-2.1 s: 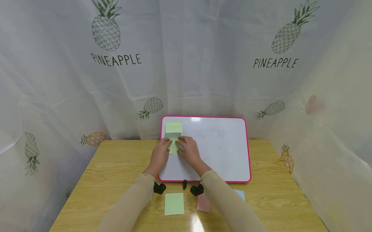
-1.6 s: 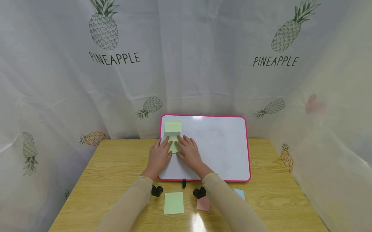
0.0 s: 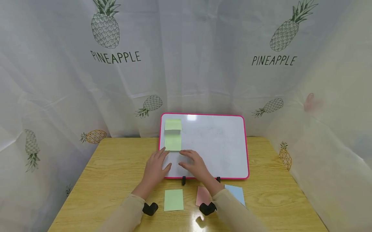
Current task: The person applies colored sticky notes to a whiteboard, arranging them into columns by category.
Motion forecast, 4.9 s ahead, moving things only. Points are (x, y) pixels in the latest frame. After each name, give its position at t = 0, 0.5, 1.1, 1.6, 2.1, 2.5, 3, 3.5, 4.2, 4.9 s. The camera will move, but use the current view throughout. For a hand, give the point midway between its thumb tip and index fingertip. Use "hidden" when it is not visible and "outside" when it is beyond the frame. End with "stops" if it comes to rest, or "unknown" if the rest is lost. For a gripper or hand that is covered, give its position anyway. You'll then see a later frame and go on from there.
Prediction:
light green sticky note: (174, 200) (174, 200) (174, 200) (174, 200) (174, 202) (174, 201) (173, 199) (173, 197) (174, 193) (176, 188)
left hand: (170, 160) (169, 174) (170, 197) (171, 210) (171, 209) (171, 207) (171, 206) (168, 203) stops
right hand: (179, 160) (181, 177) (178, 198) (178, 205) (176, 207) (177, 208) (177, 205) (177, 205) (176, 200) (179, 190)

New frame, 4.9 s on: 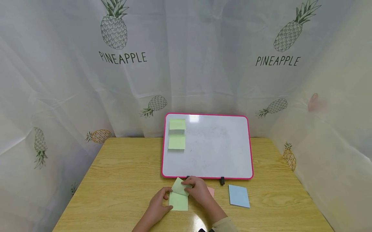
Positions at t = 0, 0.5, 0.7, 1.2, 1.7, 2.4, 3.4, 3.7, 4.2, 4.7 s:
light green sticky note: (180, 187) (180, 186) (180, 186) (180, 184) (180, 183) (181, 179) (184, 177) (185, 177) (181, 172) (177, 167)
left hand: (172, 203) (173, 203) (173, 203) (174, 204) (174, 204) (174, 204) (173, 194) (176, 182) (175, 171) (172, 172)
right hand: (183, 189) (184, 187) (184, 186) (184, 185) (184, 183) (185, 179) (189, 176) (189, 175) (187, 176) (186, 173)

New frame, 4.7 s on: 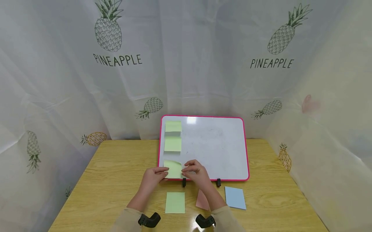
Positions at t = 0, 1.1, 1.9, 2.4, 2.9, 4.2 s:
left hand: (167, 174) (166, 165) (166, 165) (166, 166) (169, 167) (172, 172)
right hand: (182, 175) (178, 164) (179, 164) (177, 164) (176, 168) (185, 171)

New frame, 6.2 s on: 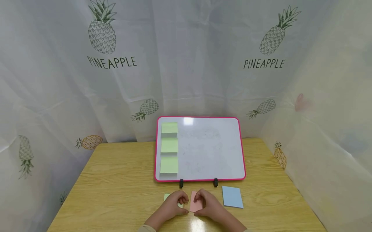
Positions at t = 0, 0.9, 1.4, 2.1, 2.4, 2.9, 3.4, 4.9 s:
pink sticky note: (196, 202) (194, 201) (194, 199) (197, 193) (197, 191) (197, 188) (197, 187) (195, 158)
left hand: (189, 211) (192, 206) (193, 205) (192, 206) (192, 207) (192, 209) (192, 209) (193, 173)
right hand: (195, 211) (196, 207) (196, 205) (198, 196) (199, 191) (201, 187) (202, 184) (199, 155)

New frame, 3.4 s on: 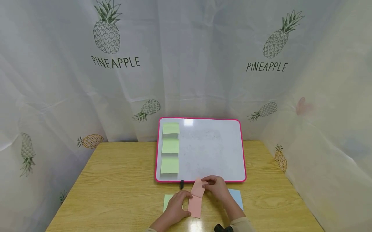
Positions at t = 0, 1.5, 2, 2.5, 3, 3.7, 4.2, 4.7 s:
pink sticky note: (198, 188) (197, 160) (195, 141) (195, 132) stops
left hand: (193, 210) (194, 174) (193, 145) (194, 135) (193, 131) stops
right hand: (203, 186) (200, 156) (199, 145) (199, 137) (198, 135) (198, 135) (198, 133) (195, 132)

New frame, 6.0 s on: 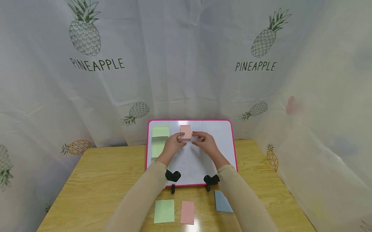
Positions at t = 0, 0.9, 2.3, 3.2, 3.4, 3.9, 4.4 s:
left hand: (186, 139) (185, 162) (183, 207) (185, 220) stops
right hand: (193, 139) (191, 161) (189, 208) (187, 221) stops

